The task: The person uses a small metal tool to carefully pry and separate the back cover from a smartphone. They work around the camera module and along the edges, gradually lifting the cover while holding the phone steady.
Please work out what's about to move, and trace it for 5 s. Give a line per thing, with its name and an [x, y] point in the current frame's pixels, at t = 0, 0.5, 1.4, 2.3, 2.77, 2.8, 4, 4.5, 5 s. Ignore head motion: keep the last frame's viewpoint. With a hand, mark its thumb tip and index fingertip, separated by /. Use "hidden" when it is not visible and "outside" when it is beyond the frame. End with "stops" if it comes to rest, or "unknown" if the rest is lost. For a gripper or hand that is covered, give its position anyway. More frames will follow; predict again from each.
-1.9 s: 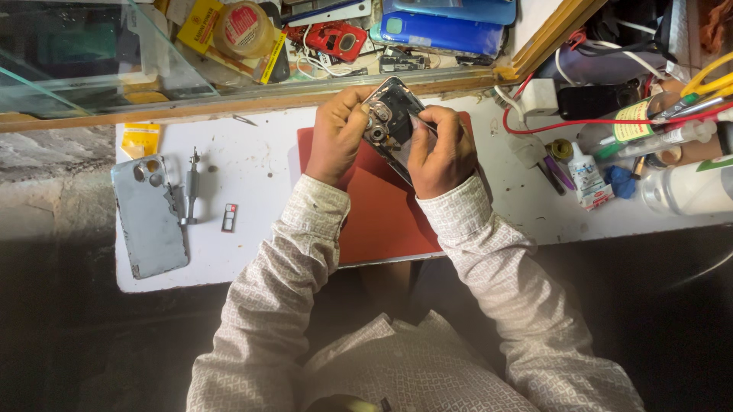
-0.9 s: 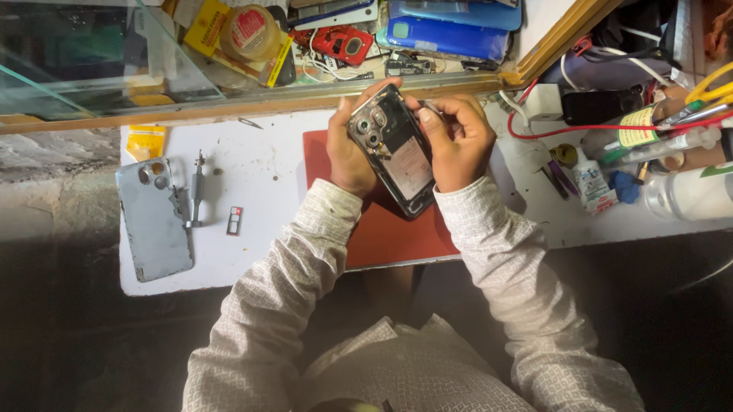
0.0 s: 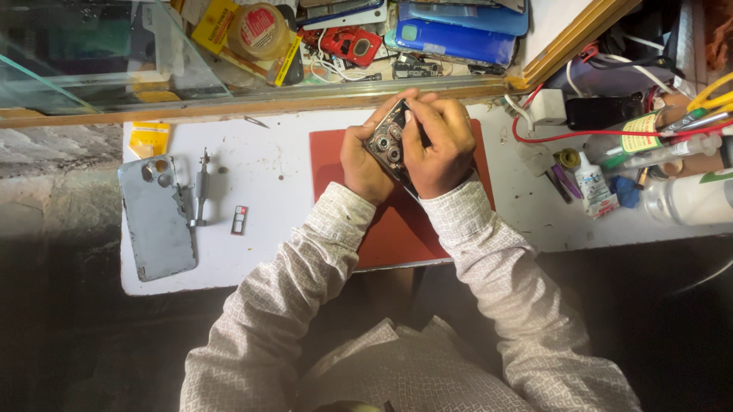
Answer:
smartphone with exposed back: [404, 149] [397, 149] [393, 147] [393, 148] [394, 146] [395, 147] [401, 155] [417, 160] [422, 140]
small flat metal pry tool: [407, 105] [394, 119] [394, 118] [396, 117] [398, 116] [399, 114] [406, 109] [451, 120] [452, 111]
left hand: [370, 128]/[410, 96] [365, 123]/[401, 97] [363, 126]/[400, 100] [364, 128]/[401, 100] [365, 125]/[403, 99] [365, 123]/[403, 99] [364, 123]/[402, 99] [382, 108]/[414, 87] [392, 105]/[407, 90]
right hand: [413, 116]/[413, 101] [401, 125]/[400, 114] [394, 130]/[395, 116] [400, 125]/[402, 118] [397, 128]/[399, 120] [401, 125]/[404, 117] [409, 115]/[410, 111] [449, 124]/[448, 123] [448, 111]/[453, 103]

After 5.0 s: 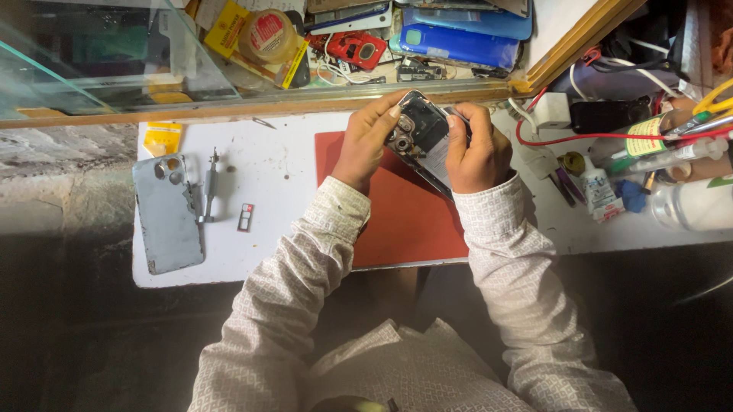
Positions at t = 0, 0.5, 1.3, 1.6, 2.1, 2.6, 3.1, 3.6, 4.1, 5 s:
smartphone with exposed back: [428, 143] [419, 147] [419, 149] [425, 134] [424, 123] [447, 134] [447, 90] [469, 85] [465, 91] [460, 93]
small flat metal pry tool: [458, 114] [434, 122] [446, 115] [515, 102] hidden hidden hidden hidden hidden hidden
left hand: [398, 109]/[414, 95] [395, 103]/[399, 118] [400, 119]/[400, 100] [372, 100]/[375, 87] [356, 96]/[365, 90] [395, 117]/[398, 111] [388, 108]/[397, 120] [402, 119]/[411, 116] [403, 122]/[405, 124] [404, 125]/[401, 128]
right hand: [454, 115]/[459, 107] [436, 127]/[440, 120] [444, 122]/[448, 118] [511, 102]/[510, 104] [491, 112]/[476, 119] [505, 116]/[492, 109] [435, 136]/[434, 133] [459, 125]/[454, 126] [452, 133]/[449, 138] [451, 134]/[450, 135]

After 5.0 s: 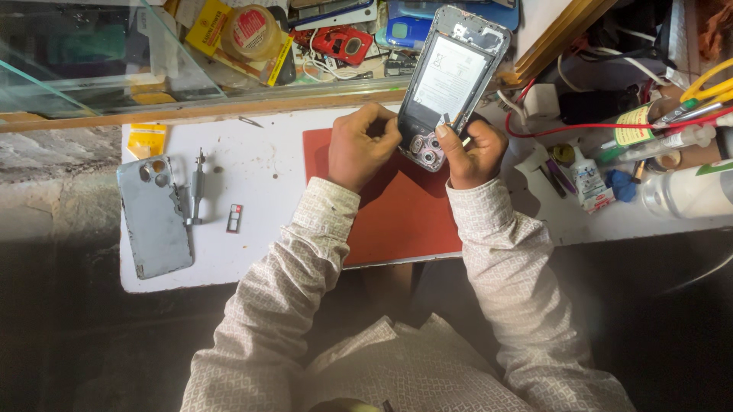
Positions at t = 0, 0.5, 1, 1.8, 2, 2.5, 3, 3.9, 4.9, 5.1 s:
smartphone with exposed back: [450, 87] [426, 100] [409, 113] [391, 127] [388, 127] [396, 142] [399, 146] [402, 139] stops
small flat metal pry tool: hidden hidden hidden hidden hidden [460, 103] [401, 99] [364, 127] [364, 125] [374, 111]
left hand: [395, 120]/[392, 123] [385, 110]/[388, 108] [378, 98]/[382, 108] [363, 94]/[358, 80] [321, 81]/[367, 66] [340, 98]/[387, 71] [350, 98]/[398, 80] [355, 104]/[398, 81] stops
right hand: [442, 129]/[441, 129] [428, 137]/[425, 136] [421, 147]/[419, 140] [415, 148]/[411, 143] [417, 148]/[410, 144] [449, 107]/[450, 80] [406, 103]/[405, 90] [371, 132]/[370, 121] [372, 132]/[370, 118] [380, 117]/[382, 104]

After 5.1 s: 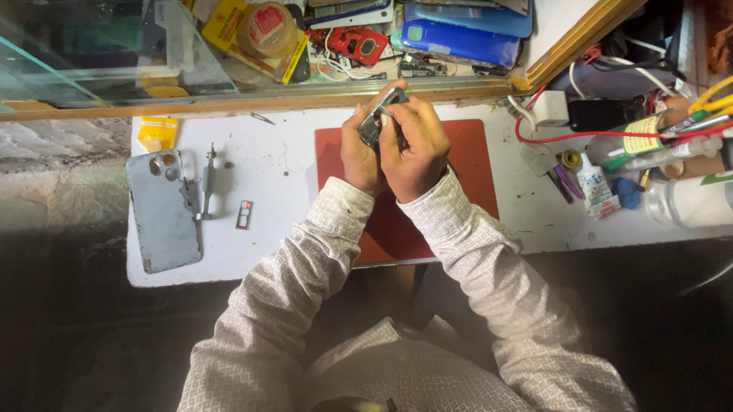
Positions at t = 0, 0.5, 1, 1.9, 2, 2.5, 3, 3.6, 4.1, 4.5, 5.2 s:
smartphone with exposed back: [402, 140] [401, 141] [402, 141] [398, 142] [401, 141] [403, 146] [416, 135] [410, 138] stops
small flat metal pry tool: [383, 112] [378, 118] [386, 114] [374, 129] [372, 130] [431, 104] [448, 103] [435, 115] [440, 110] [436, 113] [435, 113]
left hand: [357, 105]/[400, 82] [358, 109]/[399, 84] [357, 107]/[401, 81] [357, 111]/[402, 86] [358, 112]/[404, 88] [360, 93]/[398, 79] [375, 104]/[389, 86] [372, 104]/[379, 97] [371, 107]/[385, 89] [371, 104]/[383, 94] [382, 110]/[383, 90]
right hand: [387, 119]/[391, 105] [383, 124]/[383, 113] [391, 119]/[392, 106] [378, 130]/[378, 119] [374, 136]/[374, 126] [426, 104]/[428, 103] [438, 99]/[445, 95] [427, 112]/[434, 106] stops

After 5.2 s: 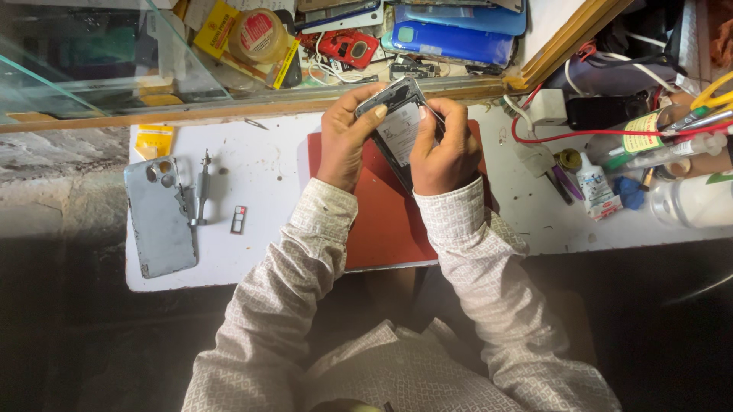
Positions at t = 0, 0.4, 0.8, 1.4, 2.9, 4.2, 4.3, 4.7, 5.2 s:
small flat metal pry tool: [433, 113] [431, 114] [425, 114] [426, 106] [417, 101] stops
left hand: [381, 111]/[382, 92] [373, 102]/[374, 95] [365, 95]/[367, 97] [375, 103]/[372, 100] [372, 100]/[363, 101] [370, 97]/[361, 95] [370, 97]/[361, 96] [367, 100]/[357, 96] [365, 101]/[357, 95]
right hand: [426, 109]/[434, 102] [422, 112]/[430, 104] [419, 111]/[426, 105] [425, 106]/[430, 101] [415, 100]/[422, 98] stops

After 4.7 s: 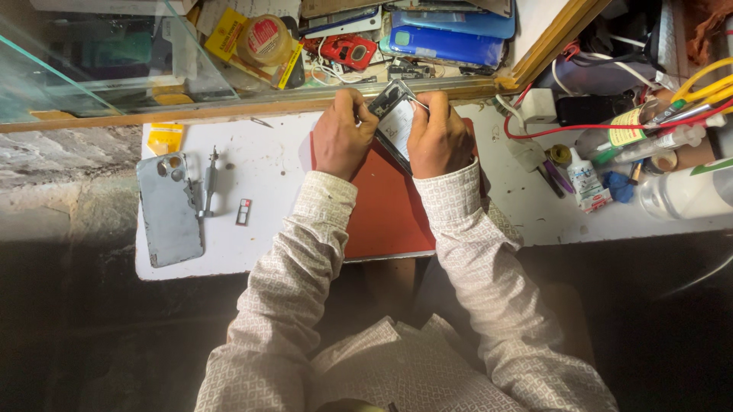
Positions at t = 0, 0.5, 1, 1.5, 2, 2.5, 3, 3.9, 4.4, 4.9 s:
smartphone with exposed back: [408, 129] [408, 130] [408, 130] [408, 131] [408, 130] [409, 130] [409, 133] [392, 144] [399, 143] [404, 144]
small flat metal pry tool: [418, 102] [419, 102] [422, 104] [418, 105] [419, 104] [423, 104] [433, 103] [399, 118] [420, 113] [400, 104]
left hand: [368, 105]/[358, 101] [365, 105]/[357, 99] [361, 105]/[357, 101] [372, 106]/[369, 103] [368, 101]/[365, 103] [336, 90]/[332, 92] [307, 87]/[301, 86] [366, 100]/[364, 116] [331, 89]/[400, 79] [338, 93]/[407, 85]
right hand: [417, 103]/[424, 99] [417, 103]/[423, 98] [419, 103]/[425, 99] [417, 106]/[423, 100] [418, 104]/[423, 100] [422, 103]/[428, 101] [422, 104]/[431, 102] [399, 121]/[403, 115] [410, 113]/[417, 108] [405, 112]/[406, 101]

